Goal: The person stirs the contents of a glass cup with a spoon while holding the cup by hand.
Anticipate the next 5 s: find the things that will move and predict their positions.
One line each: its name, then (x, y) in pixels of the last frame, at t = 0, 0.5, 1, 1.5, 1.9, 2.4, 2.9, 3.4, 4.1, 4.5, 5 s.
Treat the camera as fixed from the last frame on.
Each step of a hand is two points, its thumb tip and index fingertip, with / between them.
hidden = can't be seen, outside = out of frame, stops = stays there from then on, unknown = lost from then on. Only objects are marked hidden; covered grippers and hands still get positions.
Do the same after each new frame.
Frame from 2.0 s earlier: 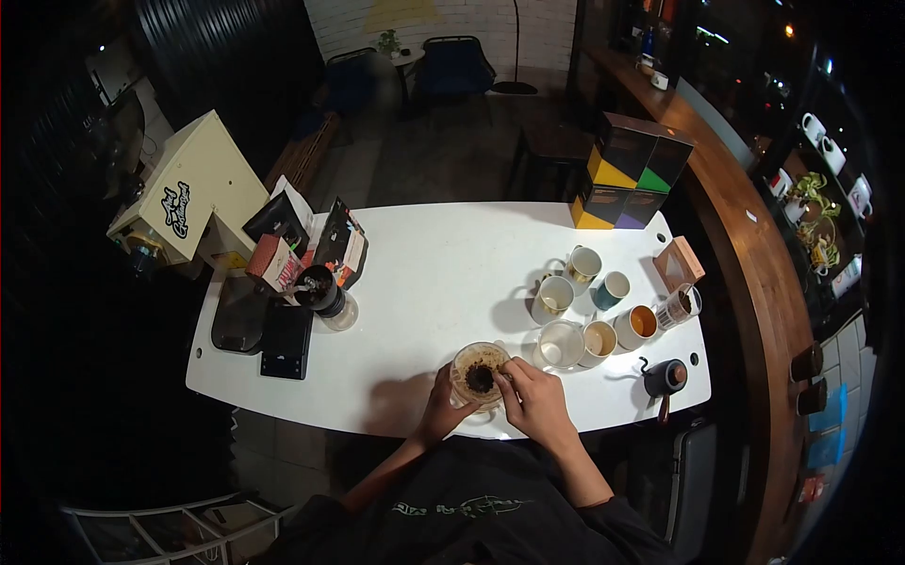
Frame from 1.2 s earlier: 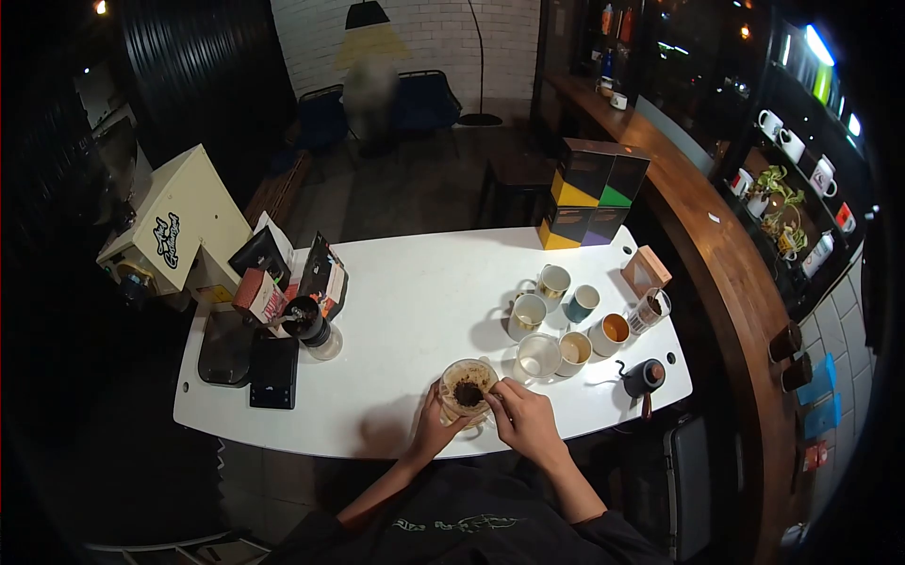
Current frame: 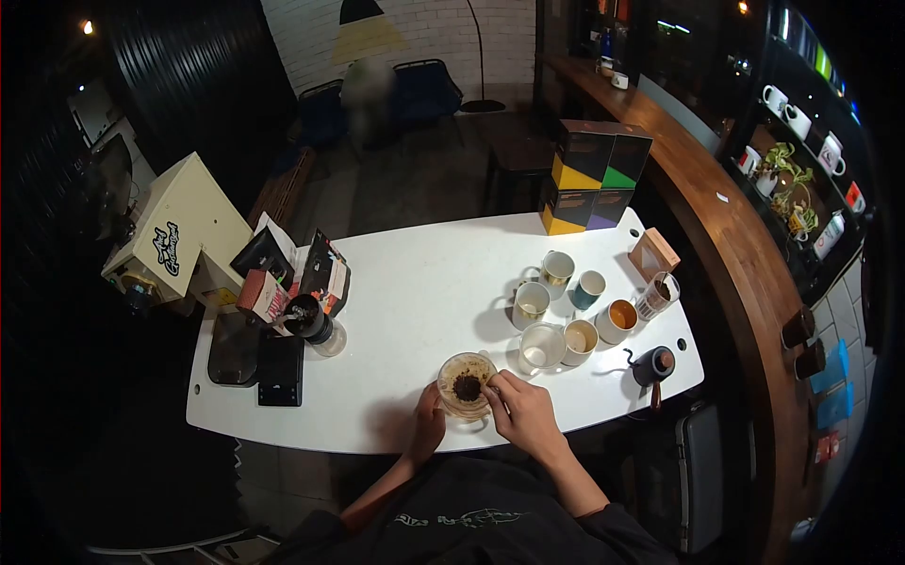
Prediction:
left hand: (434, 411)/(445, 383) (436, 409)/(447, 383) (437, 401)/(443, 379) (432, 403)/(435, 407) (426, 392)/(429, 390) (484, 428)/(441, 372) (481, 412)/(449, 370) (479, 416)/(464, 377) (478, 412)/(450, 373) stops

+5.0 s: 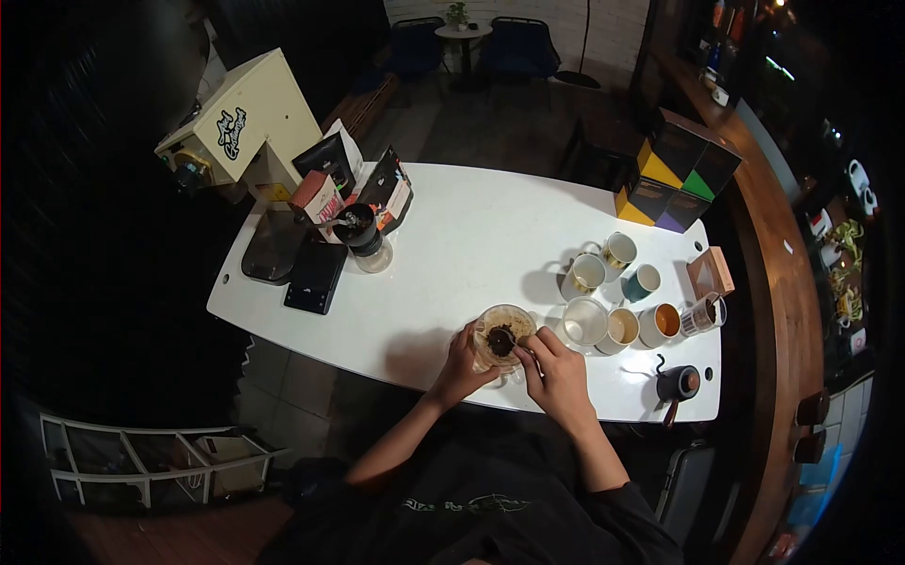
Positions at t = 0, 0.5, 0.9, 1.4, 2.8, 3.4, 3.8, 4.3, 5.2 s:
right hand: (519, 352)/(522, 351) (528, 356)/(535, 353) (520, 346)/(526, 344) (514, 348)/(518, 348) (524, 356)/(529, 355) (527, 353)/(534, 352) (533, 345)/(536, 346) (529, 349)/(534, 349) (533, 341)/(536, 339)

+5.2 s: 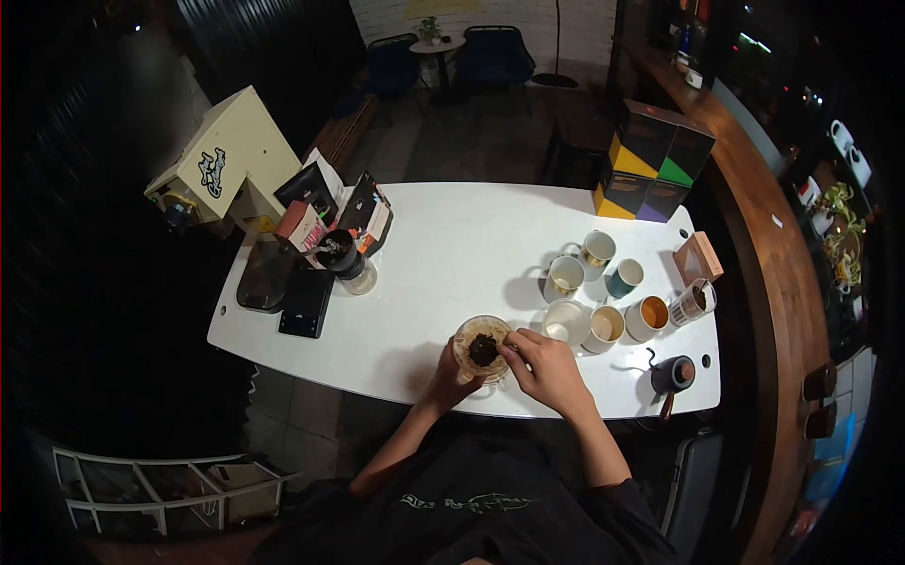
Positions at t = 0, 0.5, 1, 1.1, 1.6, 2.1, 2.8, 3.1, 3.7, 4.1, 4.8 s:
left hand: (490, 373)/(477, 338) (491, 371)/(479, 338) (494, 373)/(479, 336) (494, 375)/(477, 334) (436, 357)/(435, 364) (481, 384)/(453, 328) (494, 382)/(496, 330) (495, 376)/(499, 335) stops

